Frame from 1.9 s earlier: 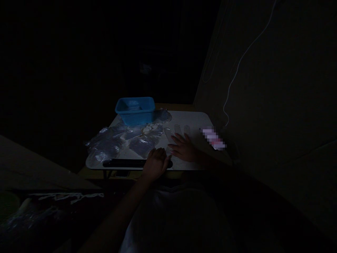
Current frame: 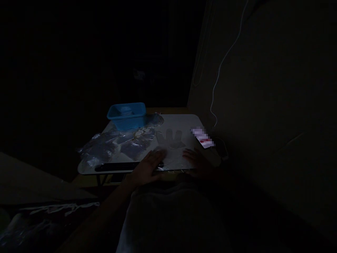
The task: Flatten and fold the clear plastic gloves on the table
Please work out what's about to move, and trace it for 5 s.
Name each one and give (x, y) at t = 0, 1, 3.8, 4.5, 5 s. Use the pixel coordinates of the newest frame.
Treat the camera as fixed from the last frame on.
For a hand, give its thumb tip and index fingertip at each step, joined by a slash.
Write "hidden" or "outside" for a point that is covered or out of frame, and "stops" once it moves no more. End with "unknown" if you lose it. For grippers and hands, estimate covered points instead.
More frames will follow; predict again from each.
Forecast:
left hand: (163, 175)/(167, 154) (161, 161)/(167, 158) (160, 152)/(154, 145) (162, 150)/(161, 142) (174, 155)/(169, 146)
right hand: (187, 171)/(181, 157) (187, 159)/(184, 157) (186, 150)/(186, 143) (184, 145)/(183, 141) (187, 144)/(185, 141)

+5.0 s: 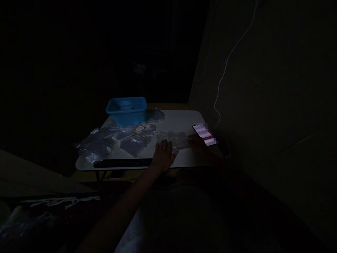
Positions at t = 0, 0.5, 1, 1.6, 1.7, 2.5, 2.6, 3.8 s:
left hand: (176, 152)/(170, 142) (170, 145)/(164, 138) (167, 148)/(165, 141) (155, 149)/(158, 143) (155, 150)/(159, 143) (171, 152)/(165, 142) (171, 153)/(163, 143) (159, 138)/(159, 134)

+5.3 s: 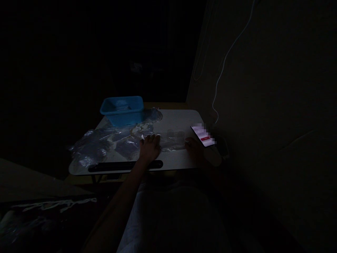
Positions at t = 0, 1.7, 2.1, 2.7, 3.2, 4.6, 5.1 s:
left hand: (158, 145)/(159, 137) (157, 147)/(154, 147) (158, 140)/(157, 140) (164, 148)/(158, 140) (151, 143)/(151, 137) (163, 150)/(161, 142) (170, 143)/(165, 135)

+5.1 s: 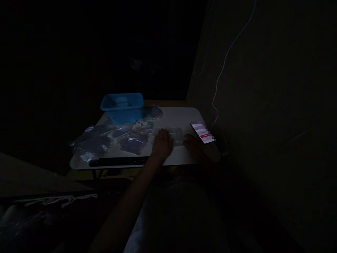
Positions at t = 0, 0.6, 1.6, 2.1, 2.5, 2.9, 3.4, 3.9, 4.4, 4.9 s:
right hand: (184, 141)/(183, 136) (175, 146)/(171, 139) (172, 143)/(171, 135) (170, 141)/(168, 133) (176, 135)/(172, 131) (155, 128)/(161, 118) (157, 125)/(163, 116) (160, 122)/(165, 113) (167, 127)/(172, 118) (170, 132)/(175, 121)

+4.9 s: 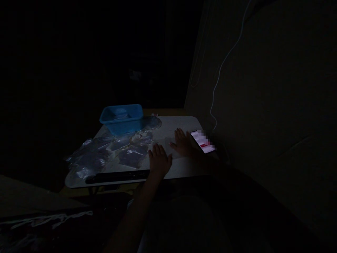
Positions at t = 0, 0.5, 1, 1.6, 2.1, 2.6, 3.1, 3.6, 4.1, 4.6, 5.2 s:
right hand: (170, 141)/(175, 130) (177, 143)/(180, 132) (185, 145)/(184, 134) (178, 152)/(179, 143) (175, 148)/(173, 141) (175, 147)/(175, 139) (175, 147)/(174, 140) (175, 147)/(175, 140) (177, 157)/(173, 152) (175, 154)/(175, 156) (176, 149)/(174, 149)

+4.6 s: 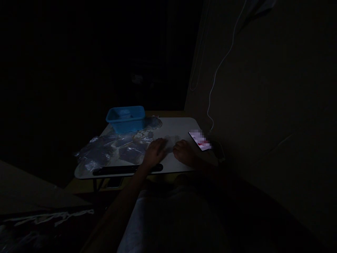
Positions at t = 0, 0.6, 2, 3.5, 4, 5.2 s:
left hand: (165, 150)/(165, 141) (168, 148)/(169, 148) (162, 146)/(161, 146) (159, 144)/(160, 140) (171, 153)/(171, 144) (173, 152)/(168, 145)
right hand: (175, 152)/(174, 154) (175, 146)/(174, 147) (178, 145)/(178, 144) (180, 146)/(177, 142) (175, 155)/(175, 145) (172, 162)/(175, 147)

